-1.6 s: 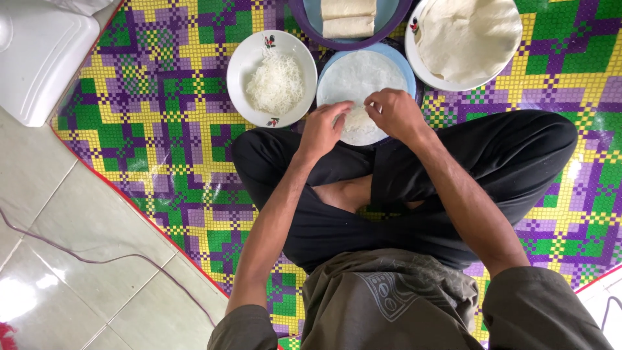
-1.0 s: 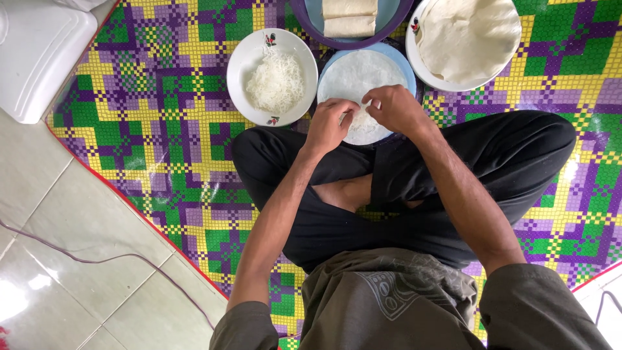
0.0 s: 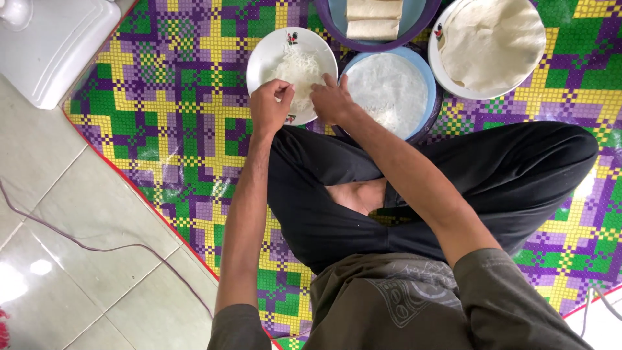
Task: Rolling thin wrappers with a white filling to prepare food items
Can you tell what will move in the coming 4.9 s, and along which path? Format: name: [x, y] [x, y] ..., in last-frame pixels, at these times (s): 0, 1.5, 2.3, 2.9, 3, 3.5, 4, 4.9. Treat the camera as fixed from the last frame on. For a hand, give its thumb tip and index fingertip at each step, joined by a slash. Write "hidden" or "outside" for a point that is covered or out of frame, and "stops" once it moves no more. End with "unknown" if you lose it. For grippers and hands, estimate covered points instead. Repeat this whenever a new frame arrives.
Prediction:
left hand: [296, 87]/[291, 90] [303, 81]/[298, 73] [329, 93]/[328, 87] [389, 115]/[384, 105] [389, 114]/[384, 105] [400, 113]/[395, 102] [385, 109]/[391, 102] [390, 113]/[389, 107]
right hand: [316, 110]/[315, 102] [300, 73]/[296, 74] [376, 97]/[370, 100] [396, 119]/[396, 118] [404, 111]/[398, 109] [400, 115]/[398, 111] [411, 117]/[408, 115] [401, 119]/[395, 115]

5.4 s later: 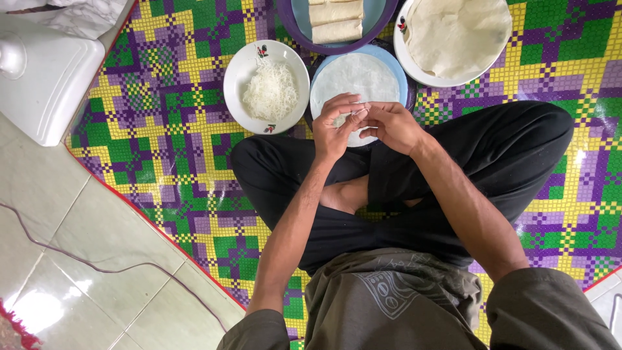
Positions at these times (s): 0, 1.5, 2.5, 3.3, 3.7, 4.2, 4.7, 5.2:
small heap of shredded white filling: hidden [365, 119] [361, 125] [353, 122] stops
left hand: [366, 110]/[364, 105] [362, 123]/[362, 108] [357, 120]/[354, 119] [336, 119]/[346, 114] [341, 121]/[343, 119] [344, 120]/[341, 119] [334, 123]/[342, 102] [339, 118]/[343, 101]
right hand: [363, 106]/[352, 111] [377, 116]/[370, 104] [363, 120]/[363, 115] [370, 119]/[365, 118] [366, 122]/[365, 117] [367, 118]/[363, 114] [365, 123]/[360, 115] [365, 117]/[362, 113]

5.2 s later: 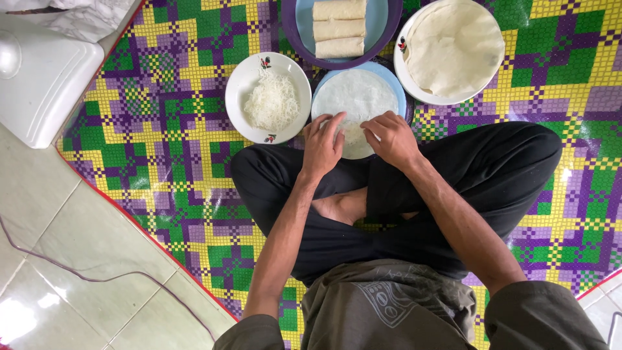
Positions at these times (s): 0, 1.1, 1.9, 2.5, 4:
left hand: [341, 130]/[346, 114] [259, 101]/[264, 90] [274, 111]/[262, 89] [277, 112]/[273, 106] [356, 119]/[351, 111]
right hand: [366, 130]/[363, 126] [267, 107]/[270, 109] [273, 105]/[268, 100] [276, 107]/[273, 102] [356, 129]/[354, 125]

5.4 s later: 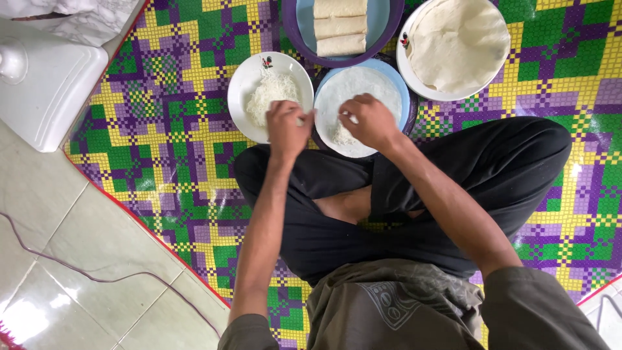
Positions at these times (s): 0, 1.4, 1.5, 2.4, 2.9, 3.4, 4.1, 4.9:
small heap of shredded white filling: [346, 134] [346, 134] [346, 134] [366, 130] [368, 130] [365, 125] [361, 126] [360, 126]
left hand: [315, 110]/[306, 119] [265, 91]/[268, 87] [269, 93]/[270, 89] [354, 125]/[363, 120] [364, 134]/[364, 114] [360, 142]/[358, 109] [354, 147]/[351, 113] [350, 135]/[350, 121]
right hand: [340, 117]/[341, 113] [266, 90]/[266, 90] [269, 91]/[269, 91] [375, 118]/[367, 114] [374, 123]/[372, 118] [368, 139]/[368, 111] [369, 137]/[366, 112] [371, 129]/[370, 123]

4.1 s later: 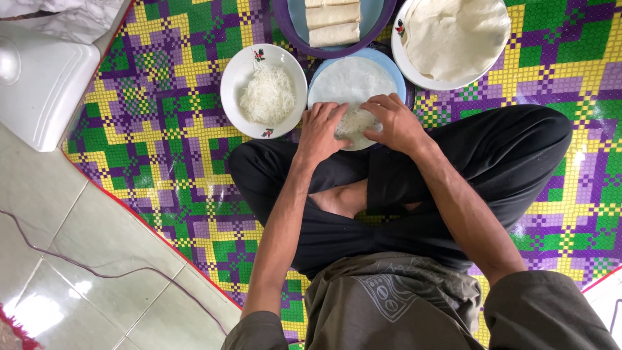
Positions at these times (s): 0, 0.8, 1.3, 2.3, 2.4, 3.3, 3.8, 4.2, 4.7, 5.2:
small heap of shredded white filling: [356, 122] [355, 122] [354, 122] [346, 126] [339, 126] [317, 133] stops
left hand: [351, 143]/[347, 108] [346, 131]/[346, 116] [344, 126]/[339, 128] [344, 131]/[345, 128] [343, 126]/[340, 120] [256, 96]/[261, 85] [261, 100]/[261, 96] [268, 102]/[268, 99] [280, 116]/[277, 107] [285, 113]/[281, 104]
right hand: [366, 133]/[362, 106] [368, 124]/[367, 118] [374, 120]/[370, 119] [364, 125]/[364, 122] [360, 120]/[358, 117] [264, 100]/[259, 101] [289, 101]/[286, 100] [288, 102]/[291, 103] [296, 104]/[299, 99] [296, 104]/[300, 102]

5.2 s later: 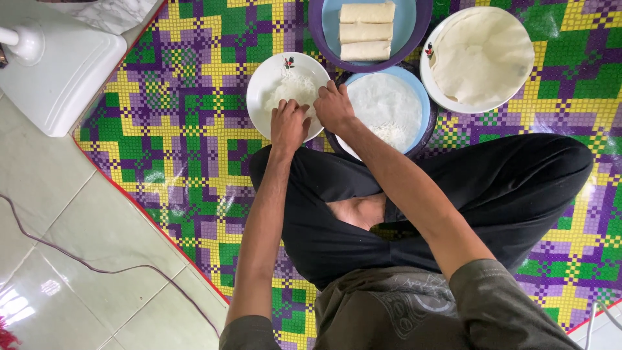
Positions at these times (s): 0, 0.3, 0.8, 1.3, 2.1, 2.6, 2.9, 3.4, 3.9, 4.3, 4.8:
small heap of shredded white filling: [386, 134] [386, 134] [386, 134] [386, 134] [403, 133] [392, 133] [374, 132] stops
left hand: [310, 117]/[307, 108] [305, 113]/[303, 114] [295, 102]/[297, 102] [356, 116]/[352, 113] [380, 130]/[388, 128] [381, 131]/[379, 131] [355, 124]/[352, 124] [299, 112]/[301, 108] [301, 105]/[298, 99] [294, 106]/[293, 92] [293, 104]/[292, 96]
right hand: [318, 111]/[322, 109] [309, 108]/[313, 107] [306, 93]/[306, 91] [358, 107]/[355, 103] [407, 123]/[399, 121] [399, 125]/[398, 121] [390, 124]/[388, 120] [310, 109]/[307, 103] [295, 99]/[294, 99] [301, 97]/[299, 94] [301, 110]/[299, 107]

